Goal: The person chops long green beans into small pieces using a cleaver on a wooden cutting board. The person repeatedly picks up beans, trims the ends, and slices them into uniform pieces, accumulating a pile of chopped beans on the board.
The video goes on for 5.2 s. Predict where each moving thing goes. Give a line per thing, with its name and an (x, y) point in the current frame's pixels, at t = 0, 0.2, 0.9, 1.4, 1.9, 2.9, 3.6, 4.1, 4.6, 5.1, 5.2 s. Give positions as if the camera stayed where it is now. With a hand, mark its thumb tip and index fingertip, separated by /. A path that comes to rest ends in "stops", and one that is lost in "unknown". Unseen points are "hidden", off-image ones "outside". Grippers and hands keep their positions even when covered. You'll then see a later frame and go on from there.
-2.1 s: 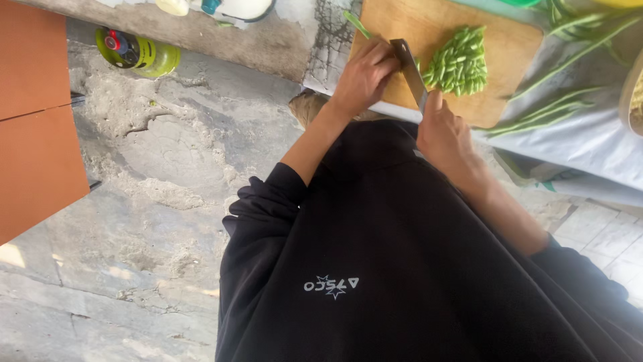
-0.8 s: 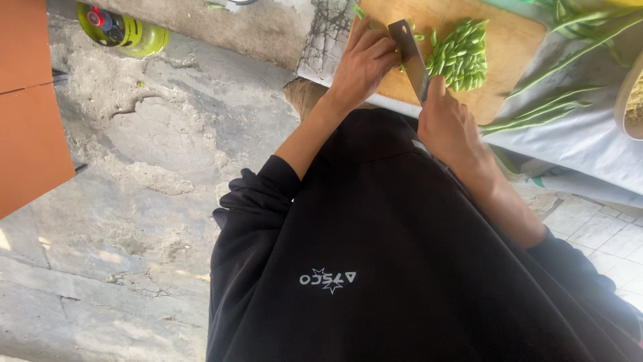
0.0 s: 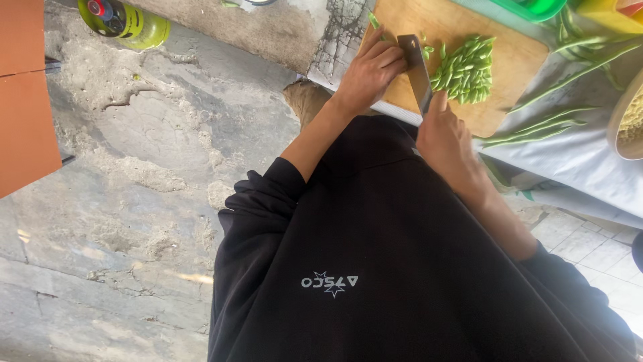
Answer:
steel cleaver: (417, 71) (412, 27) (406, 34) (407, 37) (414, 44) (413, 55) (419, 65) (417, 24) (409, 34) (413, 55) (418, 63)
long green bean: (375, 22) (378, 23) (377, 22) (390, 44) (404, 66) hidden (405, 61) (406, 61) hidden hidden hidden
left hand: (398, 68)/(404, 64) (396, 70)/(408, 64) (384, 64)/(397, 56) (384, 54)/(393, 49) (398, 65)/(403, 58) (398, 70)/(402, 62) (402, 69)/(405, 61) (394, 69)/(399, 59) (391, 67)/(398, 54) stops
right hand: (426, 116)/(436, 103) (416, 77)/(436, 52) (413, 82)/(426, 61) (418, 87)/(437, 53) (424, 91)/(436, 75) (425, 99)/(438, 83) (431, 107)/(443, 93) (427, 65)/(438, 50) (420, 92)/(431, 74) (422, 100)/(434, 81) (427, 105)/(440, 90)

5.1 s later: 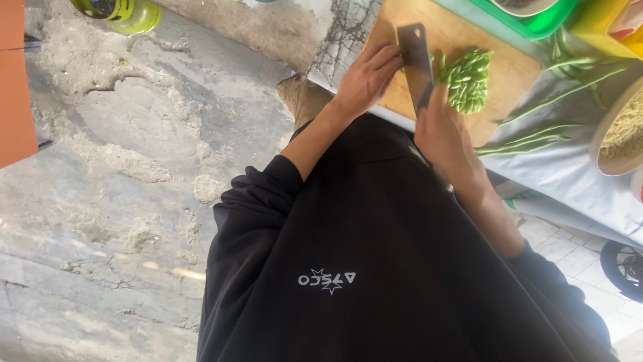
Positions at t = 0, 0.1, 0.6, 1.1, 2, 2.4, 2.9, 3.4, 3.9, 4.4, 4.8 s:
steel cleaver: (416, 64) (419, 73) (413, 36) (418, 34) (410, 24) (409, 30) (407, 24) (525, 73) (512, 95) (542, 114) (547, 123)
pile of chopped green beans: (466, 80) (466, 80) (466, 80) (466, 80) (466, 80) (466, 80) (466, 80) (466, 80) (490, 93) (501, 100) (502, 109)
left hand: (395, 72)/(402, 60) (396, 73)/(403, 61) (397, 68)/(398, 61) (403, 68)/(404, 57) (397, 62)/(398, 53) (394, 58)/(394, 52) (397, 60)/(397, 53) (430, 95)/(419, 21) (472, 127)/(505, 60) (495, 130)/(527, 67) (492, 135)/(529, 81)
right hand: (421, 110)/(434, 92) (426, 115)/(440, 101) (421, 80)/(438, 58) (413, 71)/(435, 50) (416, 52)/(430, 37) (417, 67)/(429, 51) (408, 57)/(428, 35) (496, 111)/(516, 101) (492, 133)/(505, 130) (512, 143)/(523, 146) (516, 149)/(526, 153)

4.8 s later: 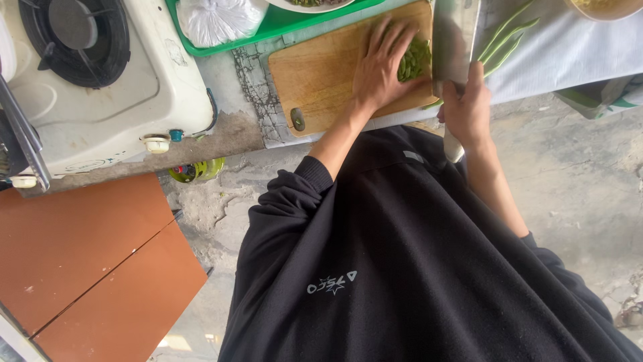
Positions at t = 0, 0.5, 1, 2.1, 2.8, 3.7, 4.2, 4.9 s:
steel cleaver: (454, 42) (451, 46) (536, 70) (471, 204) (397, 202) (388, 207) (395, 205) (400, 196)
left hand: (431, 84)/(412, 24) (436, 79)/(414, 21) (410, 58)/(398, 14) (441, 175)/(452, 171) (398, 202)/(407, 201) (386, 206)/(403, 203) (399, 223)/(405, 222) (396, 216)/(399, 214)
right hand: (448, 83)/(461, 79) (446, 89)/(460, 79) (501, 110)/(534, 83) (457, 235)/(455, 199) (376, 222)/(418, 213) (367, 222)/(413, 209) (374, 219)/(411, 212) (378, 210)/(413, 207)

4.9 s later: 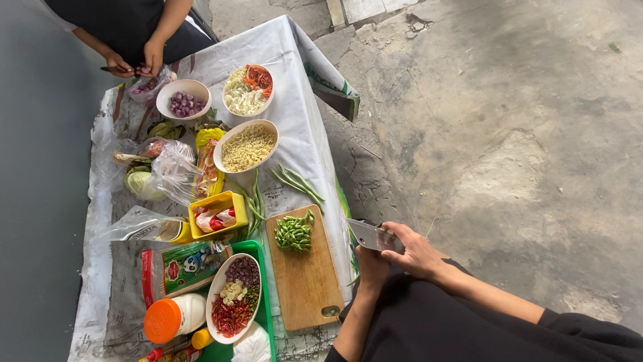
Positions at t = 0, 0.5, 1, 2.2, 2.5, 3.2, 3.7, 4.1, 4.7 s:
steel cleaver: (373, 236) (373, 236) (372, 232) (369, 231) (367, 236) (367, 238) (370, 233) (372, 235) (370, 217)
long green bean: (354, 280) (351, 277) (343, 264) (337, 216) (356, 215) (353, 214) (347, 195) (351, 195) (347, 171)
left hand: (388, 239)/(389, 236) (389, 239)/(387, 235) (382, 239)/(377, 237) (374, 238)/(366, 228) (371, 237)/(367, 227) (369, 237)/(366, 226) (368, 226)/(363, 214) (370, 225)/(366, 211) (360, 202)/(362, 190)
right hand: (383, 255)/(387, 223) (380, 252)/(385, 225) (382, 249)/(386, 225) (383, 249)/(383, 231) (385, 251)/(382, 228) (383, 254)/(381, 229) (384, 253)/(383, 223) (386, 254)/(384, 223) (380, 239)/(383, 197)

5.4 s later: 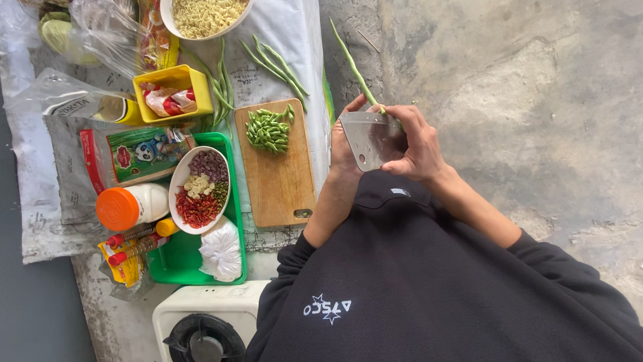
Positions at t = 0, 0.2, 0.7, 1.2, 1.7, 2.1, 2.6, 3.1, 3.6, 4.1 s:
steel cleaver: (371, 140) (373, 138) (401, 115) (462, 79) (382, 151) (388, 143) (400, 138) (442, 92) (460, 91) (434, 103)
long green bean: (356, 70) (357, 69) (353, 74) (362, 96) (357, 100) (357, 94) (369, 90) (366, 92) (408, 114) (394, 128)
left hand: (369, 111)/(366, 94) (370, 114)/(370, 96) (369, 121)/(369, 100) (370, 121)/(370, 96) (380, 123)/(379, 103) (387, 130)/(384, 106) (388, 130)/(389, 106) (380, 132)/(378, 99) (375, 158)/(373, 156) (385, 146)/(388, 125)
right hand: (378, 170)/(391, 107) (378, 165)/(390, 110) (405, 140)/(409, 97) (468, 114)/(463, 101) (393, 180)/(401, 114) (400, 171)/(398, 122) (416, 167)/(398, 124) (456, 128)/(441, 111) (500, 108)/(421, 114) (471, 118)/(401, 125)

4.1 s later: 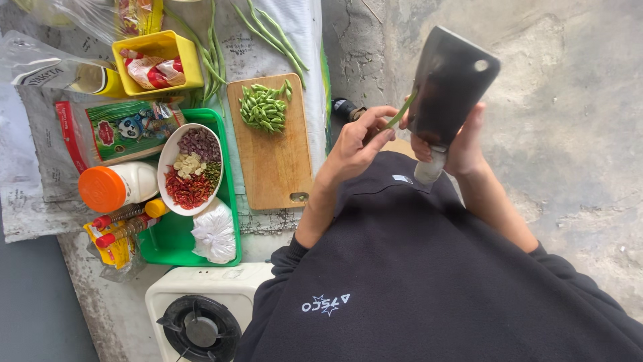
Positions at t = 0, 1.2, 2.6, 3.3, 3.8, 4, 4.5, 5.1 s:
steel cleaver: (449, 86) (399, 114) (421, 95) (409, 132) (426, 131) (416, 132) (431, 106) (435, 90)
long green bean: (402, 112) (357, 133) (356, 78) (376, 115) (351, 133) (349, 134) (364, 131) (343, 127)
left hand: (391, 131)/(396, 109) (385, 123)/(386, 116) (375, 115)/(372, 90) (381, 118)/(386, 105) (380, 127)/(389, 114) (377, 130)/(387, 118) (379, 124)/(384, 115) (332, 109)/(347, 94)
right hand: (489, 106)/(410, 109) (428, 149)/(393, 111) (441, 127)/(410, 95) (432, 157)/(403, 97) (457, 161)/(402, 115) (448, 164)/(401, 119) (466, 136)/(397, 117) (467, 120)/(402, 103)

